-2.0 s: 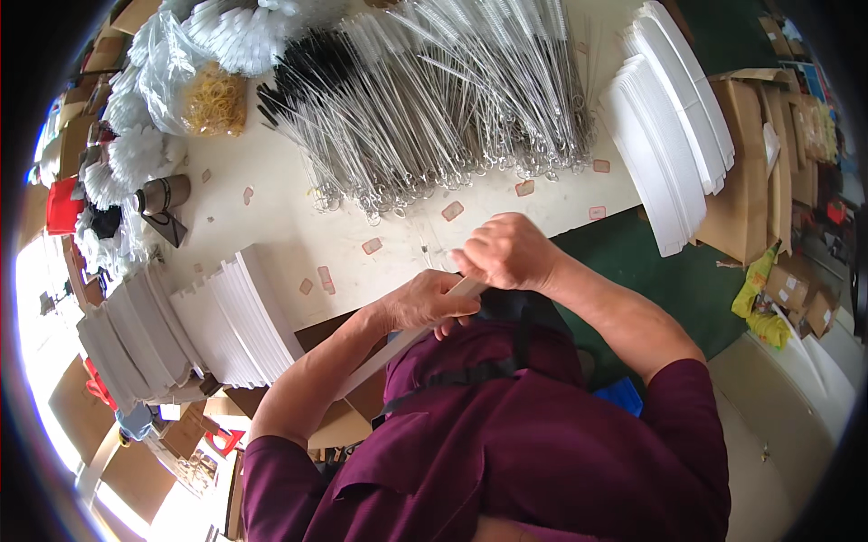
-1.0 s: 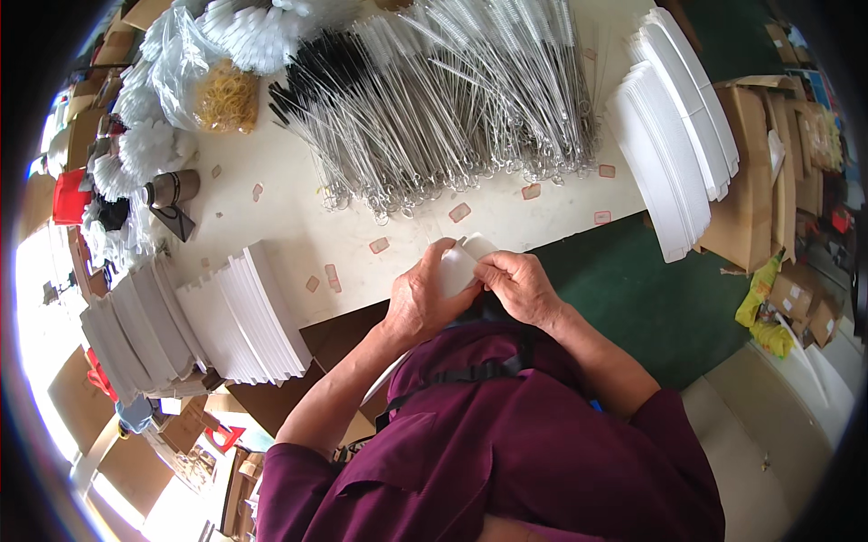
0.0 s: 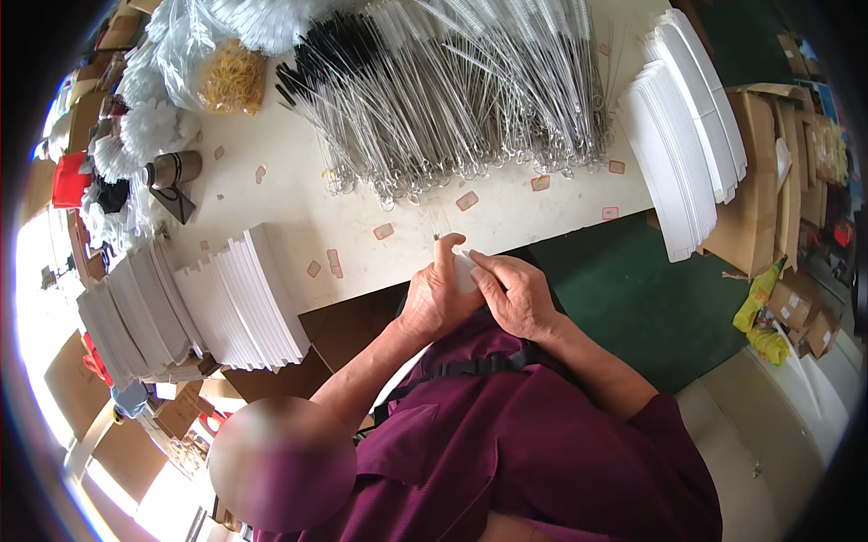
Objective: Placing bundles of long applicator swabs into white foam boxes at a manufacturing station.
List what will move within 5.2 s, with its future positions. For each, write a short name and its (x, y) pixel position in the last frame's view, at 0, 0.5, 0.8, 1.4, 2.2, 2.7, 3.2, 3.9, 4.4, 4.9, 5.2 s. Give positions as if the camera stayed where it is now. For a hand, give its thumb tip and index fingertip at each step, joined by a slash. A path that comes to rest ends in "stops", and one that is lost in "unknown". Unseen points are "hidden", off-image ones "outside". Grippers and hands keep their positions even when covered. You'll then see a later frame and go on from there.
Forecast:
long white cardboard box: (445, 301) (455, 295) (462, 291) (459, 290) (451, 286) (409, 286) (359, 252) stops
bundle of black-tipped wire brushes: hidden hidden hidden hidden hidden hidden hidden hidden (390, 91) (390, 145) (397, 178)
left hand: (484, 282)/(458, 240) (483, 281)/(458, 245) (486, 291)/(466, 265) (481, 285)/(460, 251) (465, 283)/(450, 249) (437, 291)/(424, 255) (413, 238)/(400, 210) (419, 204)/(415, 201) (413, 203)/(404, 197) (415, 264)/(408, 260) (429, 306)/(426, 300)
right hand: (479, 269)/(477, 253) (474, 267)/(476, 262) (482, 259)/(485, 264) (477, 263)/(481, 259) (461, 283)/(462, 249) (480, 250)/(481, 232) (483, 247)/(484, 241) (454, 205)/(454, 200) (406, 143)/(403, 126) (416, 114)/(392, 144) (410, 152)/(376, 184)

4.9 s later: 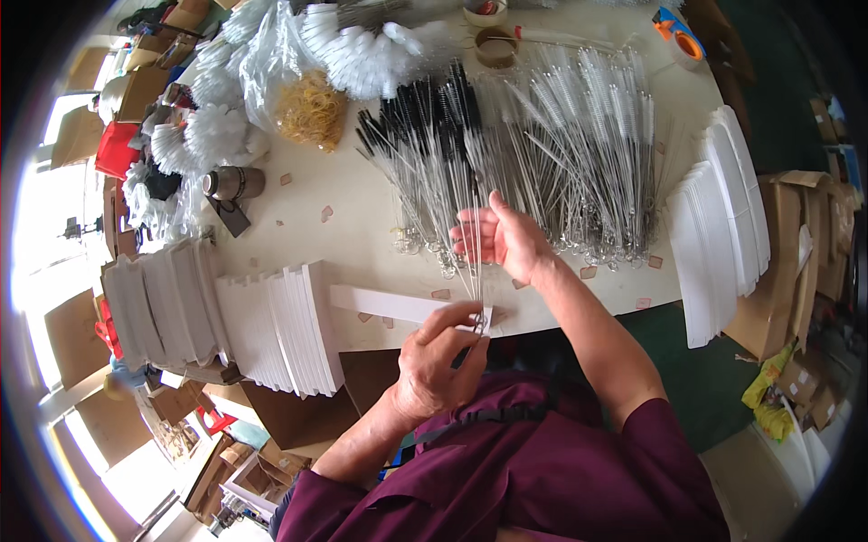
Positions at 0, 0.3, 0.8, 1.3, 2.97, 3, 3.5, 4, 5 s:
bundle of black-tipped wire brushes: (468, 224) (469, 255) (529, 230) (655, 242) (597, 172) (596, 172) (596, 185) (583, 187) (509, 296)
bundle of white-tipped wire brushes: hidden hidden hidden hidden (566, 234) (566, 235) (536, 235) (501, 289) hidden
left hand: (481, 341)/(479, 338) (481, 374)/(482, 370) (500, 361)/(507, 356) (563, 287)/(565, 268) (534, 331)/(536, 325) (532, 340)/(537, 333) (464, 310)/(466, 307) (425, 353)/(415, 348) (428, 265)/(430, 262)
right hand: (490, 193)/(461, 215) (483, 232)/(444, 253) (543, 225)/(494, 237) (647, 248)/(633, 248) (589, 194)/(591, 205) (587, 193)/(592, 203) (599, 210)/(600, 216) (585, 212)/(574, 219) (530, 311)/(516, 330)

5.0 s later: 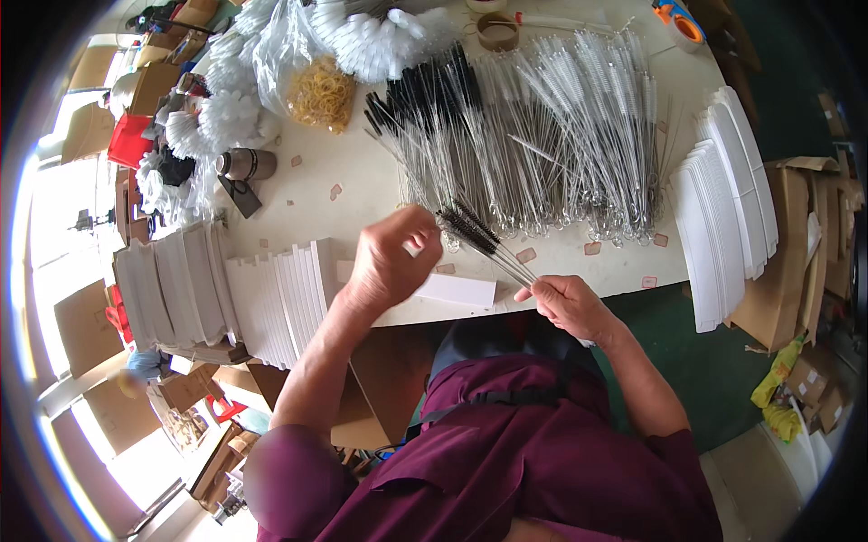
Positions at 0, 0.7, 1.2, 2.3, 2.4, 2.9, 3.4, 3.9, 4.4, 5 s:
long white cardboard box: (418, 283) (414, 286) (367, 239) (374, 226) (374, 226) (424, 245) (447, 298) (442, 319) (455, 324) (455, 328)
bundle of black-tipped wire brushes: (513, 268) (550, 281) (549, 283) (527, 306) (527, 306) (538, 301) (550, 295) (531, 297) stops
left hand: (430, 232)/(432, 228) (428, 306)/(420, 267) (387, 236)/(384, 226) (355, 195)/(373, 187) (355, 195)/(373, 188) (408, 221)/(428, 215) (493, 344)/(484, 309) (494, 320)/(484, 288) (508, 324)/(492, 290) (502, 322)/(491, 296)
right hand: (533, 283)/(520, 303) (563, 292)/(559, 320) (564, 298)/(560, 327) (545, 314)/(552, 335) (546, 314)/(553, 331) (513, 278)/(515, 280) (523, 282)/(539, 290) (552, 248)/(571, 248) (550, 266)/(541, 271) (538, 284)/(543, 275)

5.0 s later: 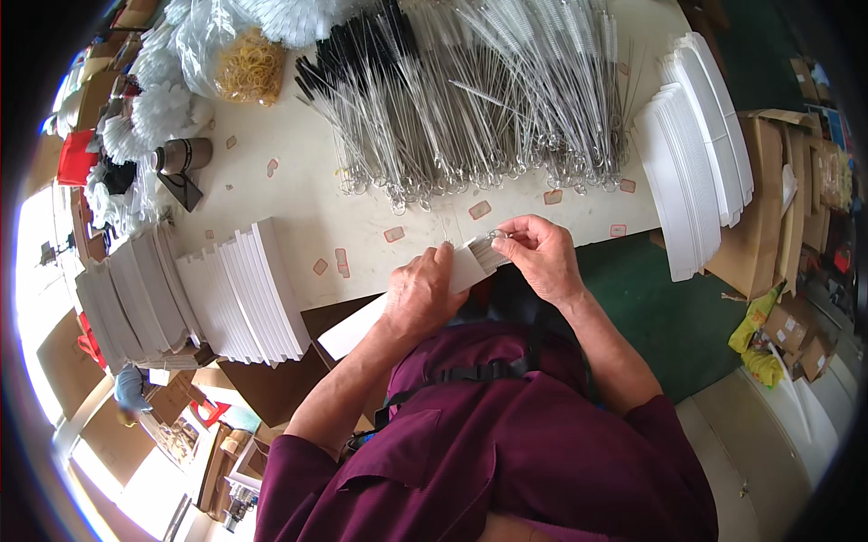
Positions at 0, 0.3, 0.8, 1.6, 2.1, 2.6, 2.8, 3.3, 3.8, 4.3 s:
long white cardboard box: (410, 297) (408, 297) (412, 302) (424, 303) (444, 292) (450, 292) (456, 290) (465, 293) stops
left hand: (461, 285)/(446, 258) (458, 291)/(447, 256) (464, 296)/(453, 267) (479, 294)/(459, 259) (485, 293)/(463, 248) (493, 289)/(469, 241) (495, 293)/(481, 247) (491, 293)/(471, 256) (491, 294)/(471, 264) (481, 295)/(467, 260)
right hand: (496, 240)/(500, 230) (503, 240)/(505, 239) (493, 260)/(506, 256) (483, 269)/(483, 256) (496, 265)/(494, 243) (502, 269)/(494, 242) (501, 265)/(492, 250) (492, 269)/(487, 266) (490, 261)/(495, 269) (480, 275)/(483, 263)

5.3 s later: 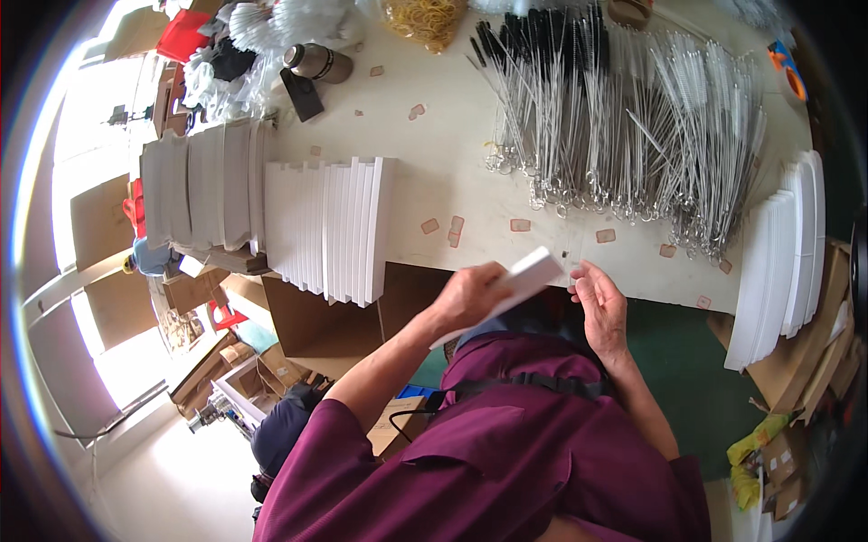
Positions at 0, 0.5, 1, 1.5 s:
long white cardboard box: (499, 294) (390, 223) (394, 229) (394, 229)
left hand: (511, 291)/(503, 280) (403, 196)/(391, 186) (493, 246)/(492, 236) (516, 256)/(511, 251)
right hand: (581, 280)/(579, 264) (583, 291)/(577, 290) (727, 326)/(753, 316) (733, 328)/(755, 315)

